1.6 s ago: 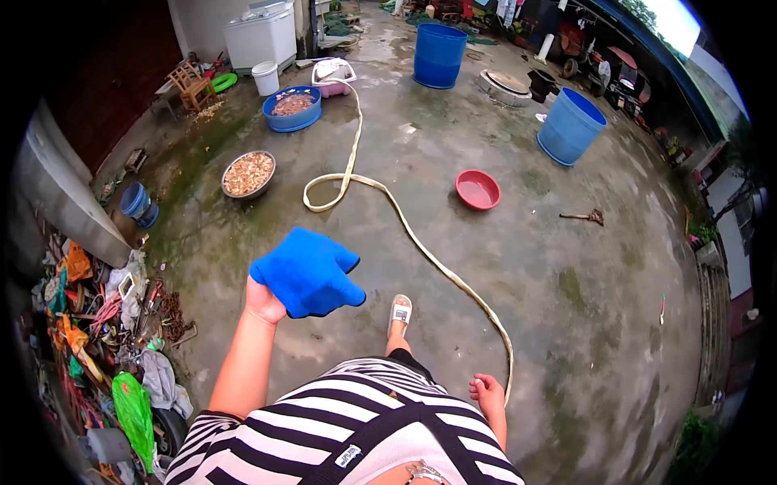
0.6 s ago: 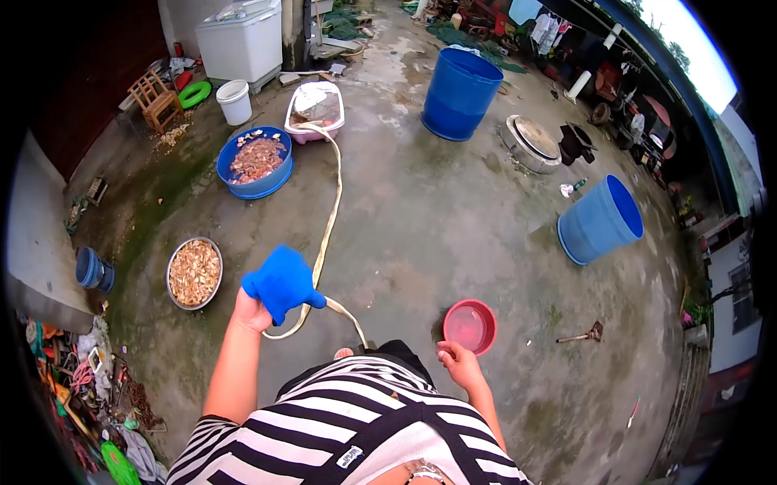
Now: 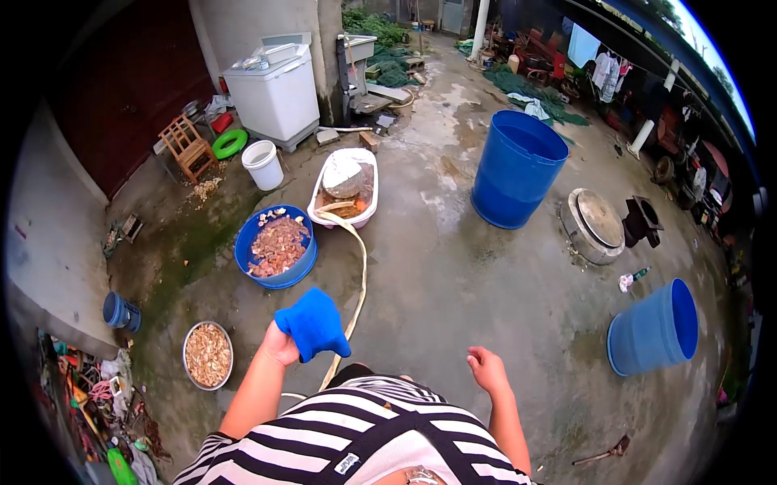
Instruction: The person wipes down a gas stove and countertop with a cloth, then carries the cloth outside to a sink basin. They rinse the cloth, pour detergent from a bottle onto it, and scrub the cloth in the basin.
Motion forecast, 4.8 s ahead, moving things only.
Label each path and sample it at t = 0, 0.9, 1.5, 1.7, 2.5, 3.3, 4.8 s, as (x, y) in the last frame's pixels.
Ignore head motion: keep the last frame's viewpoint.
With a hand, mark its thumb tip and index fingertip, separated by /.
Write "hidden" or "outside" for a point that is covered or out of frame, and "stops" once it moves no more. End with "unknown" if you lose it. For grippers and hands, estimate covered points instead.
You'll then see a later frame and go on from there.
blue cloth with black trim: (313, 324) (392, 118) (401, 87) (397, 81) (414, 49) (382, 26) (349, 44)
left hand: (298, 308)/(320, 305) (383, 109)/(392, 111) (391, 81)/(398, 83) (390, 77)/(395, 78) (408, 45)/(412, 46) (376, 23)/(376, 23) (362, 44)/(358, 45)
right hand: (469, 357)/(471, 350) (483, 198)/(484, 199) (457, 102)/(455, 101) (457, 94)/(455, 94) (471, 82)/(471, 83) (441, 56)/(440, 57) (366, 38)/(363, 39)

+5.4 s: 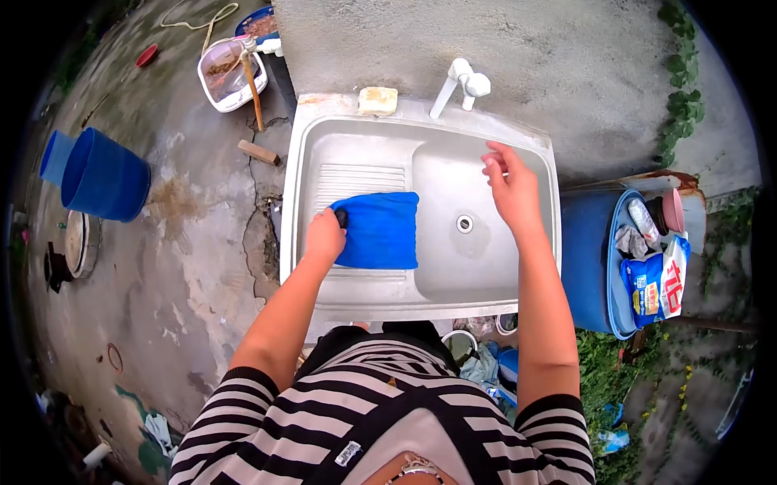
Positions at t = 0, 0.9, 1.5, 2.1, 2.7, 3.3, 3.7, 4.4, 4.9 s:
blue cloth with black trim: (378, 229) (438, 175) (428, 180) (436, 164) (389, 190) (373, 215) (374, 207) (362, 209) (368, 190)
left hand: (340, 233)/(325, 208) (427, 142)/(436, 148) (429, 159)/(436, 156) (440, 154)/(434, 149) (364, 168)/(363, 164) (339, 217)/(340, 212) (346, 215)/(340, 209) (343, 207)/(344, 206) (339, 221)/(324, 209)
right hand: (487, 161)/(488, 146) (465, 176)/(454, 184) (441, 151)/(447, 152) (445, 132)/(440, 136) (433, 151)/(418, 158) (410, 193)/(412, 190) (409, 190)/(411, 186) (425, 227)/(427, 215) (438, 176)/(446, 158)

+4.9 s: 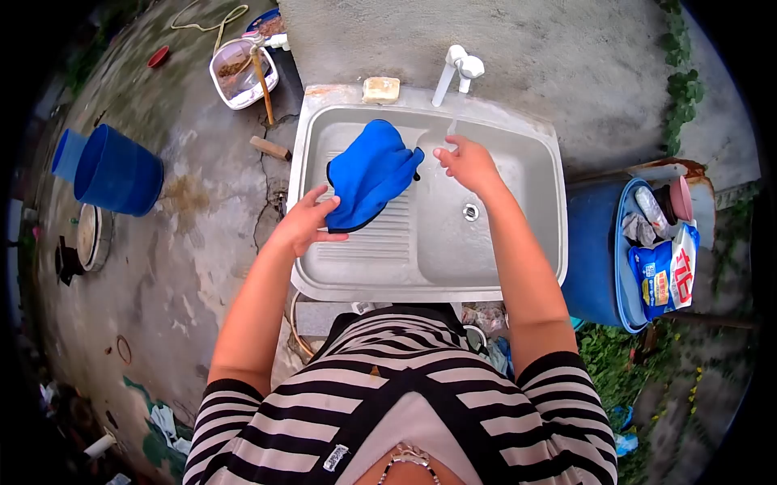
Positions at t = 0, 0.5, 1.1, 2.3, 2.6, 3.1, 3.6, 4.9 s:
blue cloth with black trim: (370, 173) (365, 189) stops
clear plastic detergent bottle: (651, 210) (651, 210) (651, 210) (635, 197) (490, 246) (450, 270) (422, 217) (418, 213)
white bottle cap: hidden hidden hidden (665, 196) (491, 213) (420, 264) (353, 249) (323, 254)
left hand: (339, 197)/(327, 190) (336, 267)/(335, 241) (330, 268)/(336, 245) (409, 248)/(405, 226) (513, 258)/(525, 216) (422, 271)/(422, 257) (349, 234)/(361, 250) (324, 249)/(331, 263)
right hand: (436, 155)/(445, 140) (462, 77)/(470, 63) (520, 174)/(532, 158) (605, 208)/(616, 194) (495, 300)/(487, 283) (462, 299)/(455, 252) (444, 247)/(436, 210) (429, 239)/(438, 198)

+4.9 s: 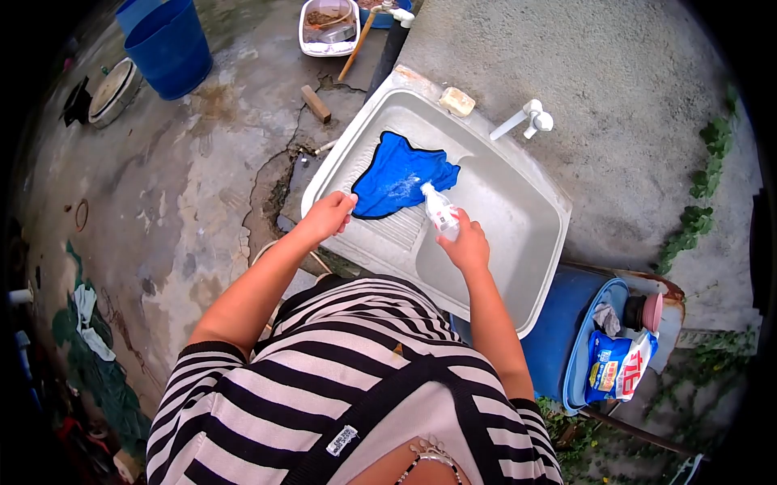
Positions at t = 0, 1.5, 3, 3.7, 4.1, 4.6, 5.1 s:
clear plastic detergent bottle: (442, 212) (438, 212) (537, 306) (625, 312) (620, 288) (621, 299) (618, 307)
white bottle cap: (352, 200) hidden (614, 289) (645, 322) (635, 314) stops
left hand: (357, 196)/(353, 213) (348, 197)/(345, 213) (550, 251)/(551, 245) (444, 246)/(441, 237) (369, 221)/(367, 214) (386, 229)/(383, 223) (368, 195)/(365, 174)
right hand: (441, 239)/(463, 209) (432, 240)/(455, 214) (551, 300)/(508, 293) (632, 324)/(627, 319) (605, 273)/(626, 271) (613, 280)/(616, 271) (490, 238)/(490, 226)

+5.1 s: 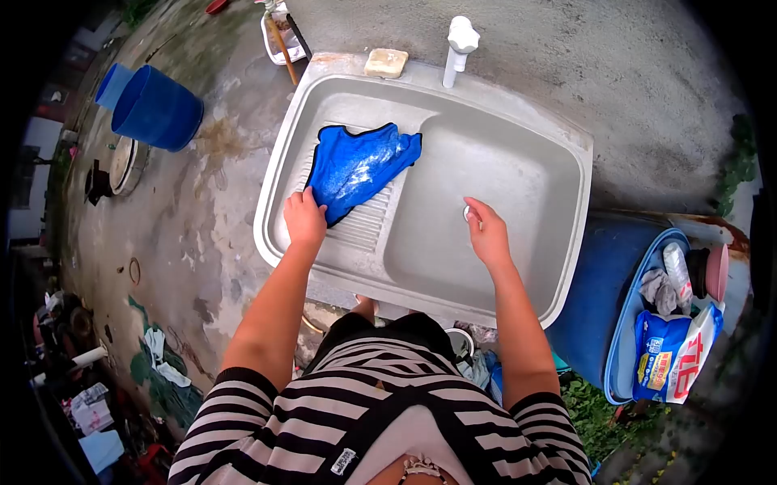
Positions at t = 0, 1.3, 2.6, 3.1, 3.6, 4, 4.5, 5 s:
blue cloth with black trim: (359, 166) (353, 174) (367, 173) (368, 172) (364, 175) (364, 178) (369, 177) (359, 192)
left hand: (319, 204)/(307, 185) (353, 227)/(341, 195) (354, 222)/(342, 189) (357, 219)/(343, 185) (360, 217)/(343, 185) (339, 169)/(321, 139) (323, 201)/(323, 194) (365, 224)/(354, 193)
right hand: (470, 214)/(467, 199) (342, 184)/(341, 187) (361, 110)/(360, 110) (359, 109)/(361, 111) (353, 122)/(355, 124) (377, 172)/(393, 149) (389, 116)/(394, 111) (351, 160)/(360, 162)

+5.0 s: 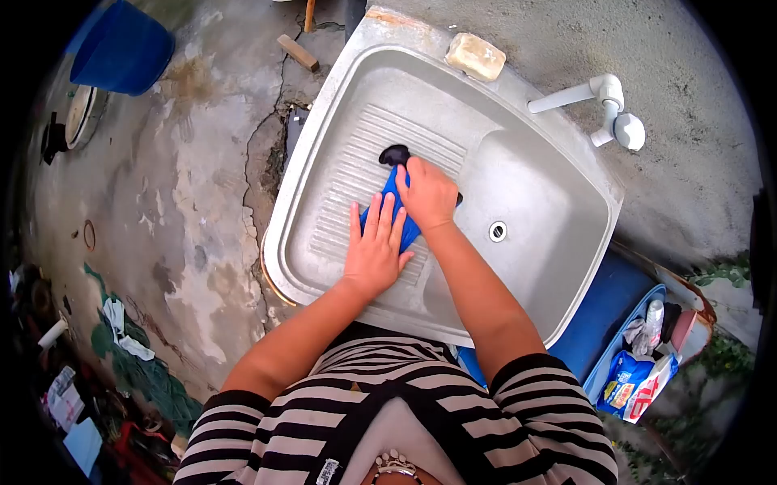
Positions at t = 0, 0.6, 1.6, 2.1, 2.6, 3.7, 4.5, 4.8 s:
blue cloth with black trim: (396, 201) (406, 186) (390, 206) (395, 207) (398, 210) (418, 185) (401, 231) (415, 223)
left hand: (408, 251)/(399, 210) (412, 248)/(402, 206) (413, 251)/(404, 208) (411, 248)/(405, 210) (413, 254)/(404, 213) (402, 195)/(391, 168) (337, 245)/(344, 208) (381, 259)/(371, 243)
right hand: (401, 168)/(414, 173) (417, 104)/(421, 107) (400, 183)/(398, 183) (394, 213)/(393, 213) (400, 222)/(397, 220) (446, 183)/(463, 167) (478, 236)/(471, 200) (456, 144)/(457, 142)

